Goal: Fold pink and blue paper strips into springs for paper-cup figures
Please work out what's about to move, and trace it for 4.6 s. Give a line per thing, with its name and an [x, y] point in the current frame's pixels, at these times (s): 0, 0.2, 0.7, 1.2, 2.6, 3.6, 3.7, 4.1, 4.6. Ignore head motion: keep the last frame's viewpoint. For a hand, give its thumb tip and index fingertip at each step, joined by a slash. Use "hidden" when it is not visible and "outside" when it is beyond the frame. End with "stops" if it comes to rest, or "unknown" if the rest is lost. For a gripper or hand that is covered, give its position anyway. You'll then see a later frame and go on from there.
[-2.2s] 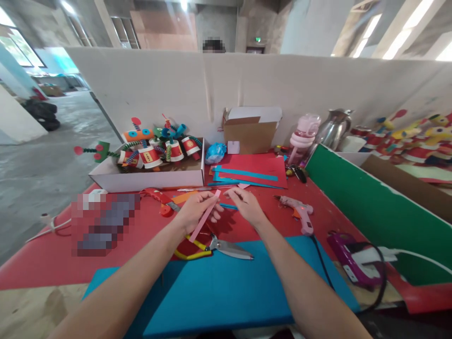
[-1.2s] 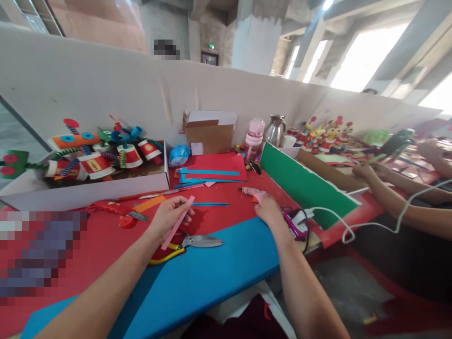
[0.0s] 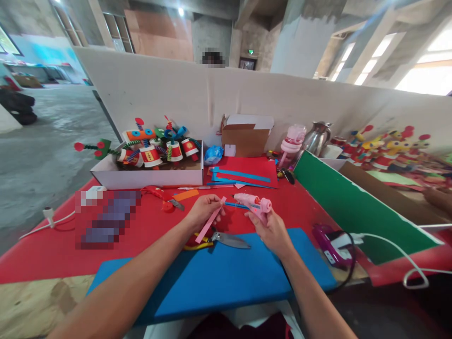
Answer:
pink paper strip: [210, 220] [210, 220] [210, 221] [210, 221] [209, 221] [203, 211] [201, 206] [199, 206] [203, 207]
blue paper strip: [239, 206] [239, 206] [239, 206] [239, 206] [239, 206] [239, 206] [239, 206] [223, 200] [226, 201]
pink hot glue gun: [256, 204] [252, 205] [248, 205] [246, 205] [247, 205] [288, 204] [281, 198] [287, 202] [287, 202]
left hand: [228, 200]/[222, 205] [227, 200]/[221, 205] [226, 201]/[221, 205] [224, 202]/[222, 206] [226, 202]/[222, 207] [218, 191]/[215, 195] [214, 188]/[211, 192] [212, 186]/[209, 190] [216, 189]/[213, 193]
right hand: [249, 213]/[247, 210] [247, 214]/[246, 212] [243, 214]/[243, 206] [243, 214]/[242, 205] [243, 213]/[245, 206] [282, 201]/[288, 208] [270, 194]/[273, 199] [225, 203]/[225, 202] [228, 206]/[226, 206]

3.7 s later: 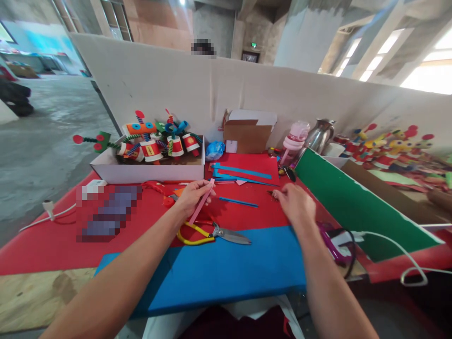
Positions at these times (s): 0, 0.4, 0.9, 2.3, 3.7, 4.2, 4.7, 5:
pink paper strip: [202, 202] [200, 201] [205, 203] [209, 209] [208, 214] [209, 214] [208, 217] [207, 219]
blue paper strip: [238, 202] [225, 197] [226, 199] [226, 186] [224, 189] [225, 189] [223, 191] [228, 186]
left hand: [216, 184]/[212, 188] [214, 182]/[210, 186] [218, 185]/[214, 189] [224, 188]/[219, 193] [226, 193]/[223, 195] [225, 193]/[223, 195] [222, 192]/[220, 197] [221, 194]/[219, 198]
right hand: [271, 190]/[274, 196] [226, 199]/[226, 198] [229, 202]/[227, 202] [224, 188]/[228, 191] [223, 190]/[228, 193] [223, 191]/[226, 194] stops

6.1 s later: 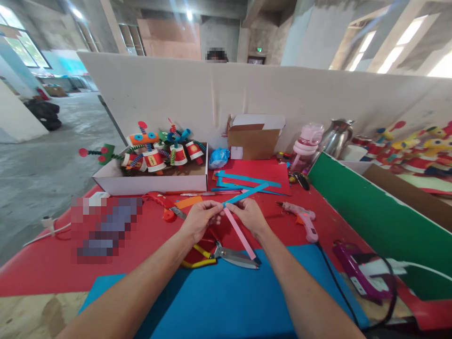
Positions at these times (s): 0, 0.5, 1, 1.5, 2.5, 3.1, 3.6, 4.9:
pink paper strip: [240, 234] [239, 232] [237, 235] [241, 231] [235, 199] [243, 205] [213, 211] [201, 207]
blue paper strip: [246, 194] [244, 195] [243, 196] [245, 193] [212, 170] [223, 180] [231, 180] [231, 182]
left hand: [228, 205]/[223, 207] [231, 208]/[224, 215] [232, 209]/[223, 216] [226, 207]/[225, 204] [212, 193]/[208, 194] [223, 200]/[219, 202] [224, 205]/[221, 203] [229, 207]/[225, 209]
right hand: [225, 205]/[224, 206] [224, 202]/[224, 207] [224, 204]/[224, 208] [226, 205]/[224, 207] [252, 184]/[245, 192] [224, 205]/[224, 205] [223, 204]/[223, 205] [227, 202]/[225, 208]

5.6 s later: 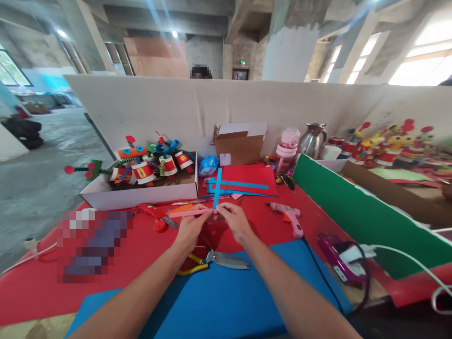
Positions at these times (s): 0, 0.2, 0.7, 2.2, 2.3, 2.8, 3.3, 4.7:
pink paper strip: [190, 213] [190, 213] [190, 212] [202, 190] [200, 189] [204, 189] [207, 189] [227, 196]
blue paper strip: [218, 188] [218, 188] [219, 187] [235, 199] [233, 197] [225, 210] [192, 220] [197, 196]

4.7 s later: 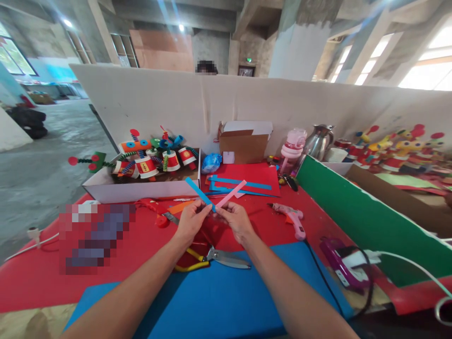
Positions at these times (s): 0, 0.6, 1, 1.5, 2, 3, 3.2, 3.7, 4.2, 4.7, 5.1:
pink paper strip: [230, 195] [234, 198] [235, 199] [233, 200] [237, 203] [230, 196] [236, 201] [214, 216] [197, 215] [194, 202] [200, 200]
blue paper strip: [200, 193] [206, 188] [206, 188] [203, 189] [209, 186] [202, 182] [210, 186] [211, 185] [212, 185] [220, 186] [227, 190]
right hand: [215, 207]/[216, 209] [216, 206]/[218, 206] [216, 206]/[217, 208] [214, 208]/[214, 210] [215, 206]/[215, 210] [238, 192]/[240, 195] [219, 204]/[219, 205] [215, 207]/[215, 207] stops

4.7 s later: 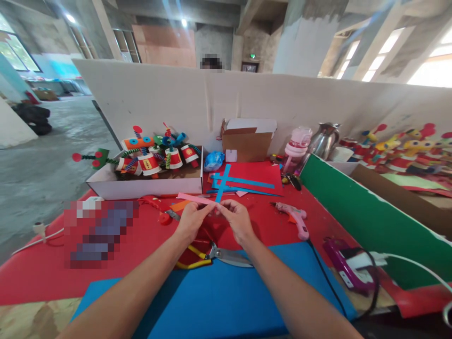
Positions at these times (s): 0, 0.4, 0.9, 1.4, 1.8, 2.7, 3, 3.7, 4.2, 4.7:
pink paper strip: [197, 200] [202, 197] [207, 199] [219, 186] [213, 187] [211, 189] [212, 186] [204, 181] [211, 185] [212, 185]
blue paper strip: [223, 184] [230, 187] [233, 188] [244, 193] [239, 200] [238, 201] [238, 202] [230, 192] [233, 202] [206, 206]
left hand: [218, 202]/[216, 208] [217, 201]/[215, 208] [205, 195]/[202, 199] [198, 188]/[197, 194] [220, 203]/[218, 207] [218, 201]/[216, 206] [219, 203]/[216, 208] [212, 198]/[209, 202] [217, 202]/[213, 207] [218, 204]/[213, 208]
right hand: [217, 203]/[217, 206] [217, 204]/[220, 207] [218, 205]/[223, 207] [223, 201]/[227, 202] [217, 205]/[218, 206] [216, 206]/[216, 206] [217, 204]/[218, 206] [248, 186]/[247, 191] [219, 205]/[219, 204] [217, 204]/[217, 204]

